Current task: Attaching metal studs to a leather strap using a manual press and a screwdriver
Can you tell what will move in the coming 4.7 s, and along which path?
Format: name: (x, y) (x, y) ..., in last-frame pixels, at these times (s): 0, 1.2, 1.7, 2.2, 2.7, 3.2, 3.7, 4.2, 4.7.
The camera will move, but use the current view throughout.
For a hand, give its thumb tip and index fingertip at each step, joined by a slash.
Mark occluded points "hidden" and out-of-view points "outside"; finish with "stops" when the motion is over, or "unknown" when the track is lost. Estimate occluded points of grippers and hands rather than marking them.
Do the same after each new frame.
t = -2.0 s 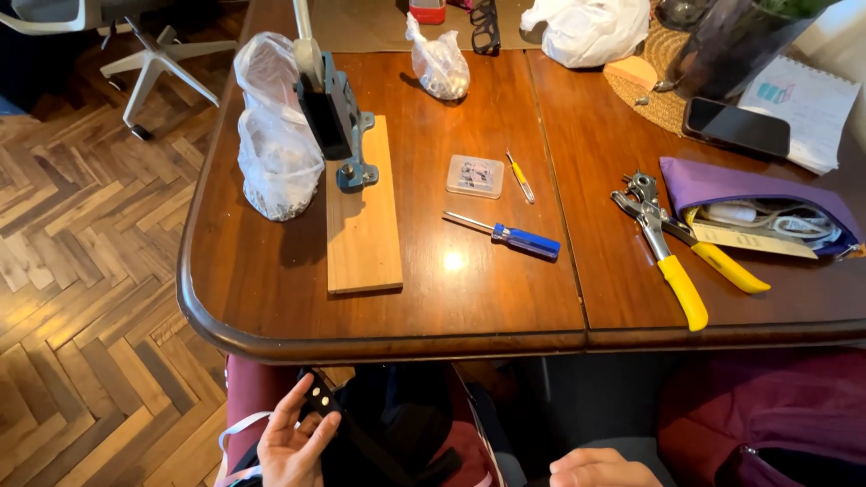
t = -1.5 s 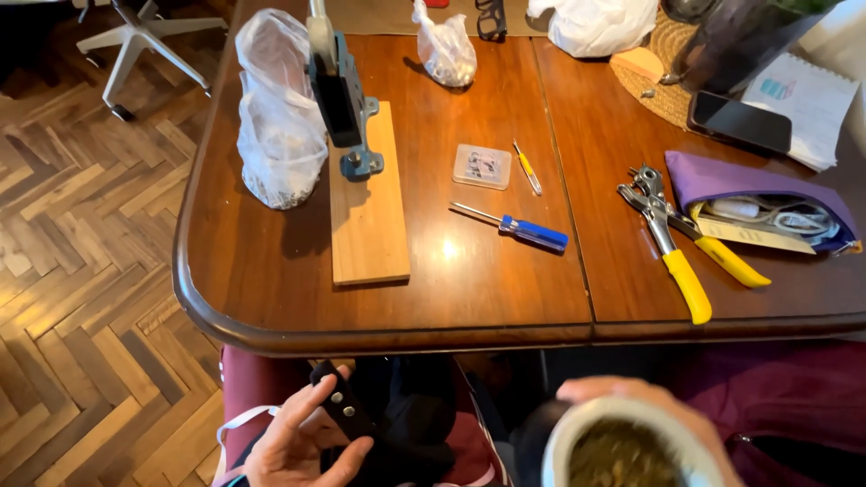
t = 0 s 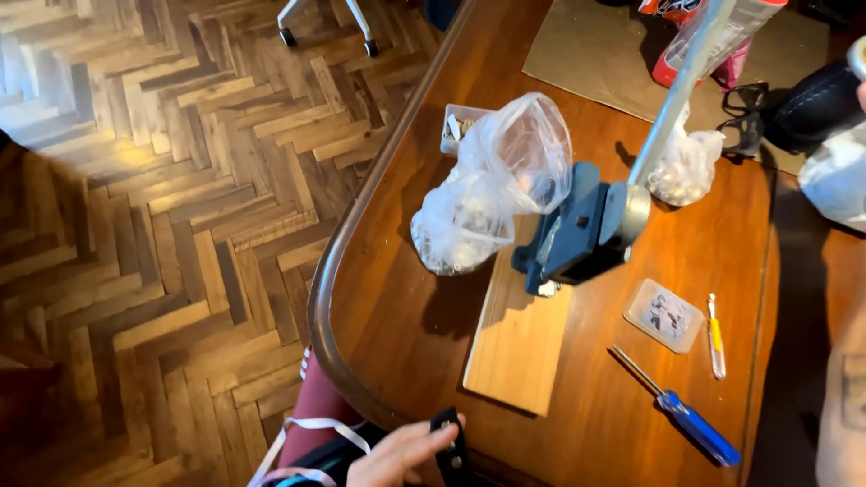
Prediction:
black studded strap: (453, 453) (450, 412) (439, 396) (433, 395) stops
yellow-handled seam ripper: (716, 337) (716, 337) (716, 337) (729, 321) (515, 484) (474, 463) (465, 458) (460, 455) (461, 447)
left hand: (435, 477)/(452, 428) (451, 435)/(452, 373) (442, 417)/(440, 355) (439, 417)/(434, 350) (441, 420)/(437, 354) (441, 419)/(435, 356) (441, 417)/(435, 356) (443, 418)/(433, 359) (440, 409)/(430, 355)
right hand: (819, 98)/(841, 79) (704, 299)/(719, 290) (738, 284)/(756, 281) (724, 307)/(737, 314) (524, 470)/(531, 453) (480, 457)/(499, 445) (468, 451)/(485, 443) (457, 441)/(475, 436) (456, 427)/(473, 437)

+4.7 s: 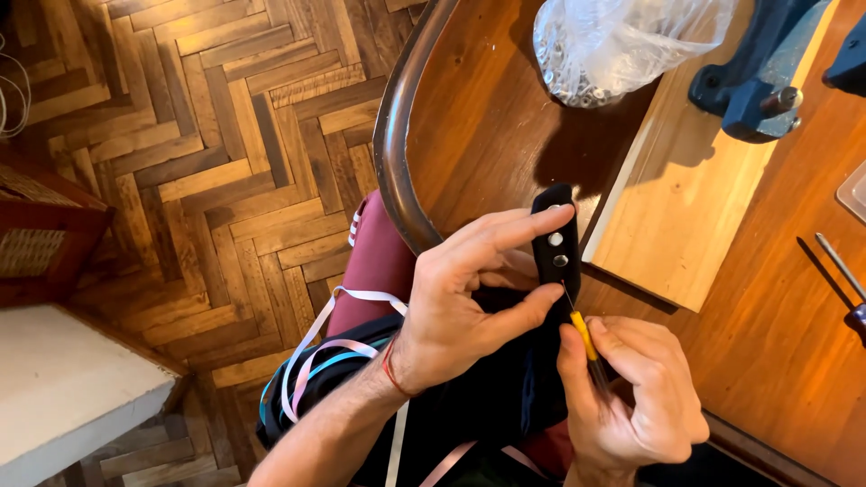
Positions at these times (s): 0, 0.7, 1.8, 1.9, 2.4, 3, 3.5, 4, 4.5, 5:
black studded strap: (559, 262) (565, 268) (569, 264) (569, 264) (565, 261) (560, 264) (566, 283) (563, 307) (525, 309) (535, 325)
yellow-handled seam ripper: (587, 341) (586, 337) (595, 343) (597, 344) (597, 346) (705, 352) (799, 328) stops
left hand: (558, 290)/(562, 214) (555, 285)/(571, 222) (566, 303)/(567, 205) (563, 298)/(569, 206) (561, 280)/(561, 206) (557, 283)/(554, 202) (559, 300)/(567, 225) (556, 321)/(571, 254) (526, 327)/(523, 252) (534, 351)/(535, 257)
right hand: (569, 316)/(594, 330) (575, 312)/(592, 332) (584, 317)/(599, 336) (583, 317)/(599, 337) (581, 312)/(599, 337) (699, 340)/(711, 352) (825, 296)/outside (668, 61)/(634, 37) (635, 9)/(659, 26) (680, 4)/outside

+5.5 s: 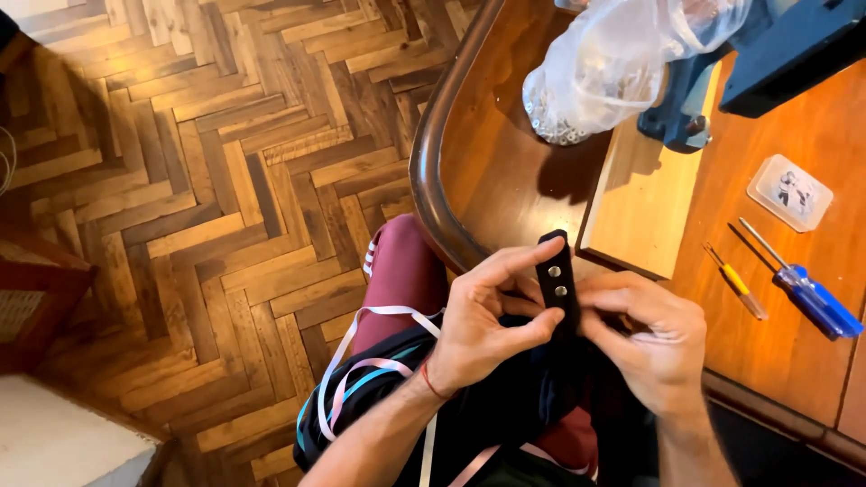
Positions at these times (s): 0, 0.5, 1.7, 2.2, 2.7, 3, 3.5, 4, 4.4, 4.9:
black studded strap: (560, 294) (559, 295) (565, 307) (558, 302) (560, 305) (565, 306) (564, 307) (562, 307) (565, 313) (556, 304)
left hand: (560, 316)/(557, 243) (558, 313)/(556, 246) (567, 321)/(561, 254) (567, 313)/(557, 252) (566, 318)/(559, 253) (572, 332)/(564, 256) (566, 324)/(564, 256) (571, 317)/(561, 257) (578, 327)/(568, 262) (568, 317)/(556, 258)
right hand: (574, 308)/(574, 305) (570, 322)/(574, 308) (577, 335)/(584, 316) (571, 332)/(576, 319) (571, 329)/(578, 319) (578, 329)/(581, 316) (573, 334)/(578, 322) (571, 334)/(587, 319) stops

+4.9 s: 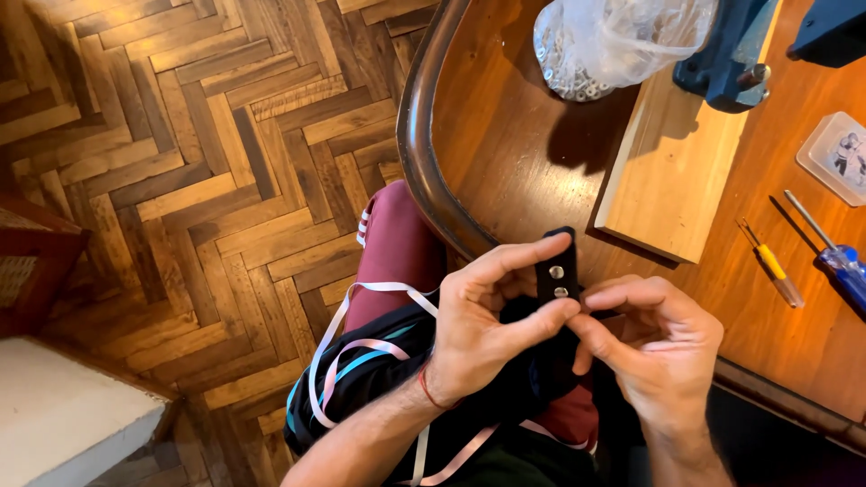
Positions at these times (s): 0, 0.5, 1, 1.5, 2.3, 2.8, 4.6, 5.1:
black studded strap: (560, 291) (566, 319) (587, 459) (534, 482) (431, 438) (433, 445) outside outside
left hand: (573, 309)/(562, 240) (569, 340)/(559, 288) (496, 460)/(567, 447) outside (393, 471)/(431, 435) (418, 448)/(436, 448) outside outside
right hand: (573, 323)/(593, 308) (609, 325)/(594, 311) (605, 465)/(602, 436) outside outside/(458, 480) (472, 485)/(477, 469) unknown

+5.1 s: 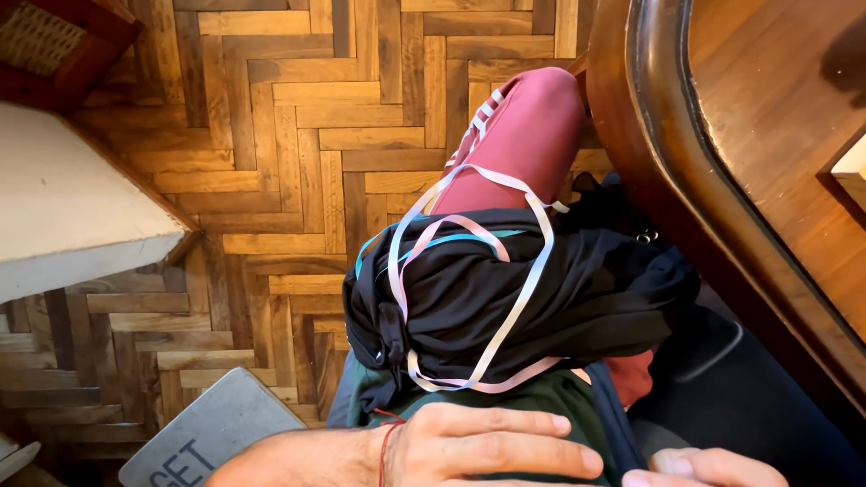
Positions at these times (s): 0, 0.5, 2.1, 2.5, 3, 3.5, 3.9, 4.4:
black studded strap: (614, 426) (609, 431) (606, 433) (604, 433) (604, 434) (605, 436) (601, 432) (598, 468)
left hand: outside outside outside (542, 470)/(593, 482) outside/(582, 472) (546, 455)/(592, 485) (547, 466)/(581, 475) outside
right hand: (681, 467)/(669, 471) (640, 466)/(702, 479) (691, 435)/(645, 456) (659, 458)/(631, 466) (660, 420)/(650, 462) (696, 435)/(648, 466) (610, 458)/(613, 471) outside/(617, 462)

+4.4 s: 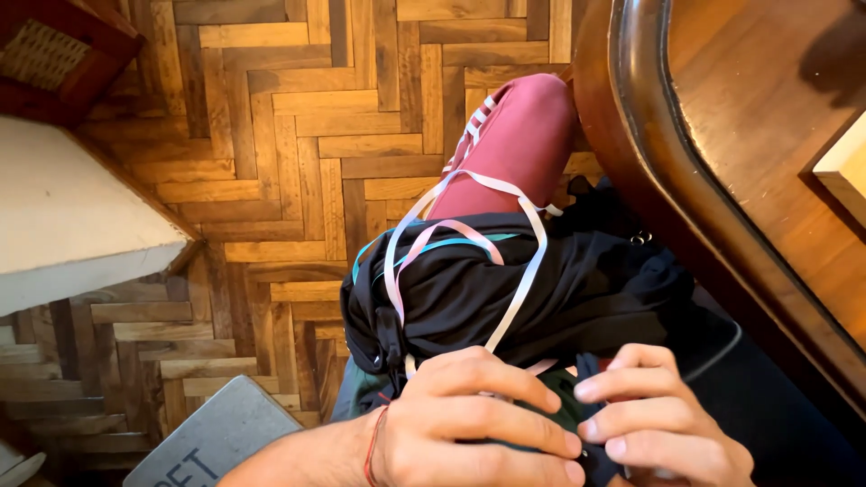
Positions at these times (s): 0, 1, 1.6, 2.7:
black studded strap: (595, 453) (557, 387) (552, 393) (473, 355)
small metal stud: hidden hidden (588, 399) (494, 362)
left hand: (516, 475)/(576, 471) (566, 407)/(555, 381) (488, 347)/(567, 368) (443, 333)/(481, 341)
right hand: (617, 476)/(615, 449) (561, 392)/(580, 380) (596, 396)/(583, 419) (505, 359)/(501, 349)

